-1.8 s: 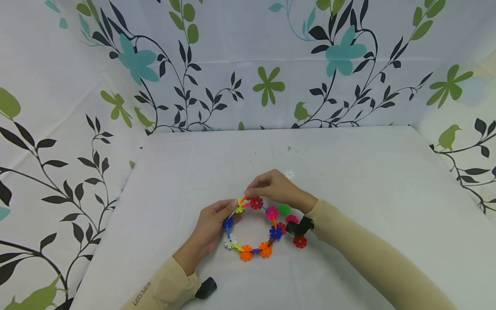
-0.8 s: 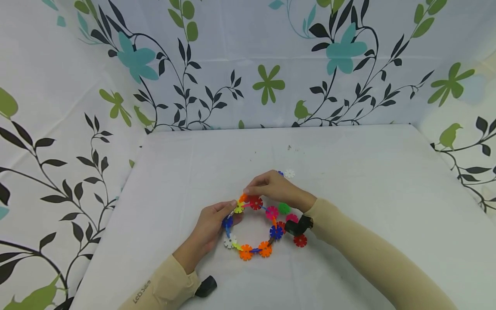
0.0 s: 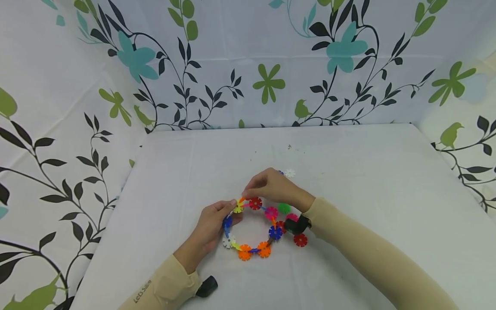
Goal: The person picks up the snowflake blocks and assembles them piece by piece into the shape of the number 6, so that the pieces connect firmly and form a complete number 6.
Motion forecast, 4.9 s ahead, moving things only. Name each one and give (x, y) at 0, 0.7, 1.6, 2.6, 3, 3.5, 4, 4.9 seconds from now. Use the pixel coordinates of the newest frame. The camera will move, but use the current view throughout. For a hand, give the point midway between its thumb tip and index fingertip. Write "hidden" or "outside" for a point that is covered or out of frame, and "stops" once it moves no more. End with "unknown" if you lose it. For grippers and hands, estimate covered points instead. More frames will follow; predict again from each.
red snowflake block: hidden (288, 186) (288, 186) (288, 186) (286, 186) (286, 186) (278, 185) (250, 189)
right hand: (239, 195) (239, 198) (245, 182) (281, 164) (281, 184) (283, 187) (274, 180) (250, 186)

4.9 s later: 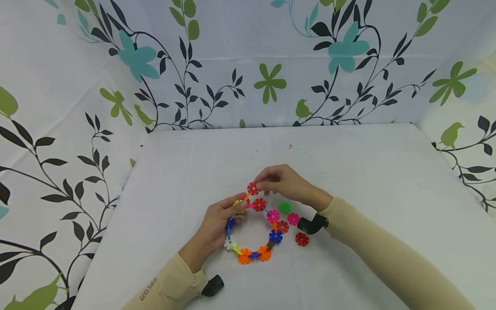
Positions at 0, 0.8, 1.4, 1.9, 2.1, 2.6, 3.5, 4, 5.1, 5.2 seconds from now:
orange snowflake block: (246, 197) (246, 198) (246, 197) (247, 199) (248, 200) (250, 200) (249, 201) (249, 203) (253, 204) (254, 205)
red snowflake block: (253, 189) (252, 191) (251, 191) (250, 193) (251, 194) (255, 191) (251, 194) (252, 197) (261, 198) (261, 195)
left hand: (242, 199) (243, 199) (242, 198) (244, 200) (244, 200) (245, 198) (246, 203) (247, 204) stops

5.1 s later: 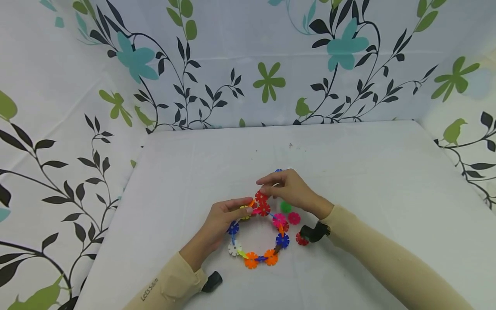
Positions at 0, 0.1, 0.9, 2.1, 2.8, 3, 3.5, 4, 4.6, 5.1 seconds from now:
orange snowflake block: (253, 204) (253, 204) (252, 203) (252, 203) (250, 202) (247, 205) (242, 206) (237, 204) stops
red snowflake block: (260, 197) (260, 195) (257, 193) (258, 195) (254, 196) (253, 196) (246, 195) (240, 194) stops
left hand: (249, 205) (249, 205) (249, 205) (249, 204) (248, 199) (247, 196) (241, 193) (235, 193) stops
right hand: (255, 187) (255, 185) (253, 186) (255, 190) (250, 192) (253, 184) (287, 149) (283, 169) (281, 207) (280, 200)

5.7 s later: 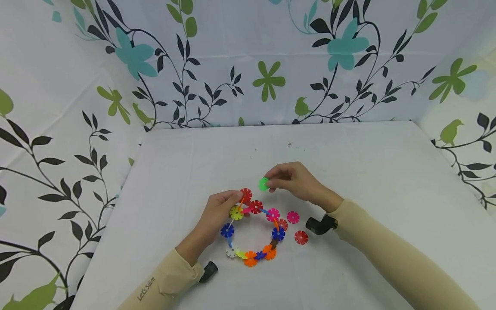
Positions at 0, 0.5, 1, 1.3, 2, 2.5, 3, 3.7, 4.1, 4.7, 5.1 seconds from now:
multicolored snowflake block ring: (253, 232) (253, 233) (253, 234) (254, 235) (254, 237) (254, 239) (253, 242) (252, 242) (252, 243) (250, 241) (252, 227)
green snowflake block: (263, 184) (255, 185) (252, 188) (250, 189) (250, 193) (251, 194) (252, 192) (250, 191) (247, 191) (249, 191) (248, 184)
right hand: (262, 182) (253, 183) (249, 185) (249, 186) (249, 192) (250, 193) (250, 185) (275, 169) (272, 179) (274, 183) (267, 181)

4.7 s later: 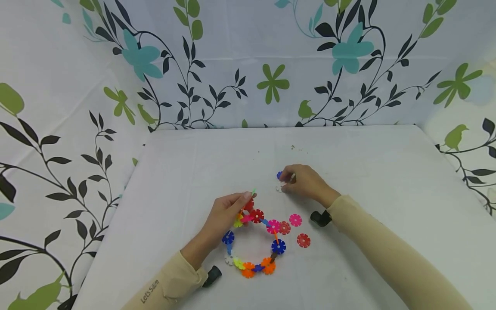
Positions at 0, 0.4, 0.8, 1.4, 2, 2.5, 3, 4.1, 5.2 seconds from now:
multicolored snowflake block ring: (253, 243) (255, 229) (256, 223) (255, 223) (256, 224) (256, 223) (256, 224) (249, 227) (246, 228)
red snowflake block: (249, 205) (249, 197) (249, 196) (245, 188) (244, 190) (244, 189) (245, 190) (238, 198) (229, 199)
green snowflake block: (253, 193) (252, 186) (253, 182) (253, 182) (254, 184) (253, 184) (252, 186) (239, 186) (229, 186)
white snowflake block: (279, 187) (274, 182) (271, 166) (261, 170) (258, 175) (257, 174) (256, 177) (240, 176) (229, 177)
left hand: (249, 196) (247, 188) (246, 184) (249, 187) (250, 189) (250, 189) (251, 190) (234, 179) (226, 181)
right hand: (277, 186) (270, 183) (267, 166) (260, 169) (257, 173) (255, 174) (255, 176) (280, 159) (290, 219)

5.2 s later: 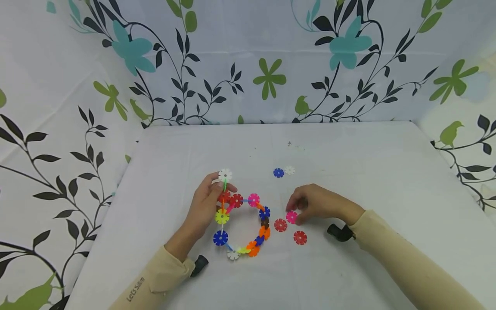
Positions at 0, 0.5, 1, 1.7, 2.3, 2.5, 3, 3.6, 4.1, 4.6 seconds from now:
multicolored snowflake block ring: (243, 226) (243, 228) (245, 229) (252, 240) (252, 240) (252, 241) (253, 242) (255, 246) (255, 246) (251, 244)
orange snowflake block: (223, 206) (224, 208) (226, 210) (235, 214) (235, 214) (235, 216) (236, 218) (236, 221) stops
red snowflake block: (225, 197) (225, 199) (229, 201) (241, 207) (242, 207) (242, 208) (242, 209) (241, 211) stops
green snowflake block: (225, 184) (225, 186) (229, 188) (241, 194) (243, 195) (243, 196) (244, 196) (243, 199) (243, 200) (237, 200)
white snowflake block: (225, 175) (226, 177) (230, 178) (246, 184) (248, 184) (248, 185) (247, 186) (246, 189) (248, 190) (243, 190)
pink snowflake block: (291, 217) (292, 217) (291, 216) (269, 187) (259, 179) (259, 179) (257, 181) (254, 186) (253, 187) (247, 186)
left hand: (222, 179) (223, 182) (228, 184) (244, 189) (245, 189) (246, 189) (248, 190) (247, 192) (247, 191) (242, 189)
right hand: (287, 217) (288, 217) (286, 212) (266, 187) (258, 180) (258, 179) (257, 182) (254, 187) (254, 186) (269, 162)

